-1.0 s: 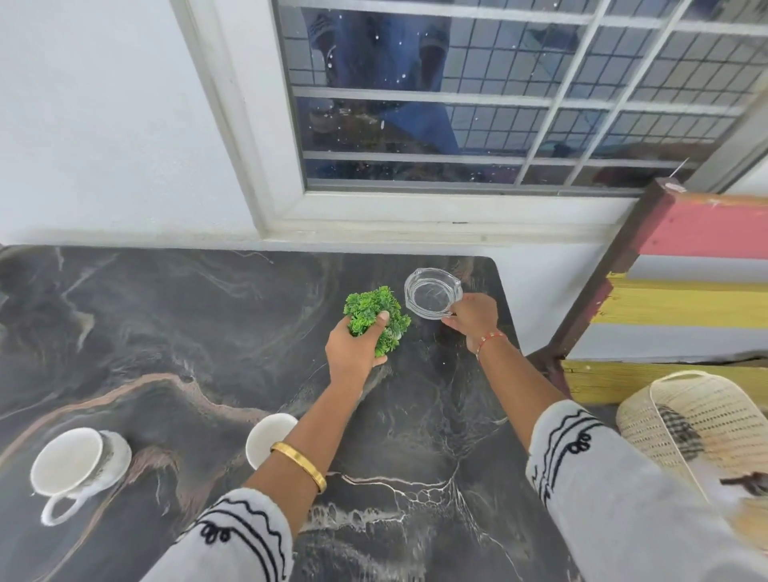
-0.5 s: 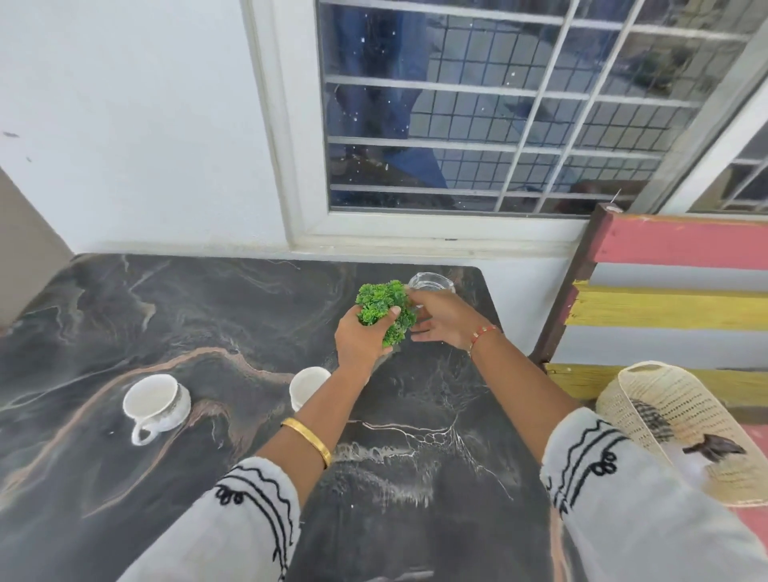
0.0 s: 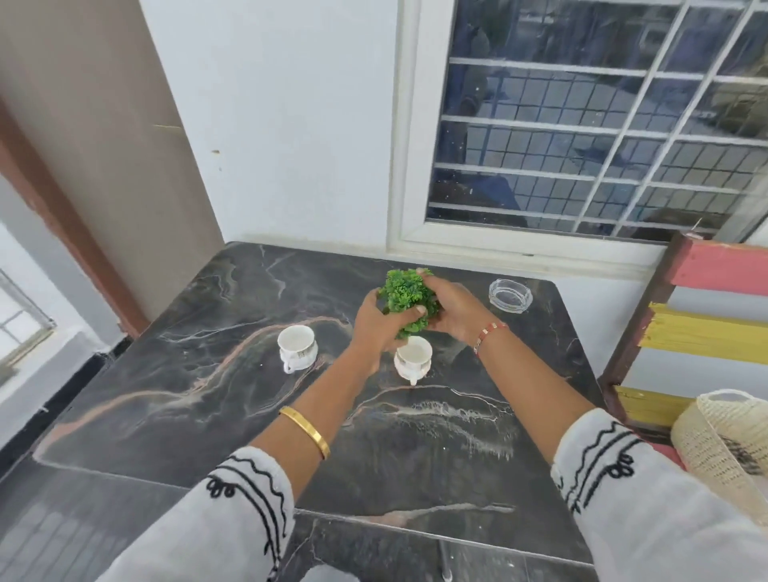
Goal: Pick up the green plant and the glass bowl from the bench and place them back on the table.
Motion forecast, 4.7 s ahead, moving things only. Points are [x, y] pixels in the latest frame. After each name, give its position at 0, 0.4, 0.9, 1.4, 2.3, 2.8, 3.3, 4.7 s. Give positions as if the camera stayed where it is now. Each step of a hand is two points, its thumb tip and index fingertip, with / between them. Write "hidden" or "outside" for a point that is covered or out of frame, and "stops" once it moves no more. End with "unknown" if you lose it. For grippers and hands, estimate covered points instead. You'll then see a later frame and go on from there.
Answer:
small green potted plant: [408, 300] [285, 270] [230, 250] [226, 255] [238, 236] stops
left hand: [424, 308]/[395, 292] [283, 266]/[275, 262] [224, 244]/[226, 244] [212, 246]/[216, 251] [221, 232]/[221, 232] [220, 237]/[223, 231] [272, 292]/[274, 285] [306, 359]/[293, 334]
right hand: [414, 272]/[405, 287] [290, 244]/[282, 256] [237, 229]/[231, 239] [234, 238]/[233, 249] [250, 219]/[254, 240] [265, 223]/[266, 248] [316, 263]/[313, 289] [384, 368]/[416, 344]

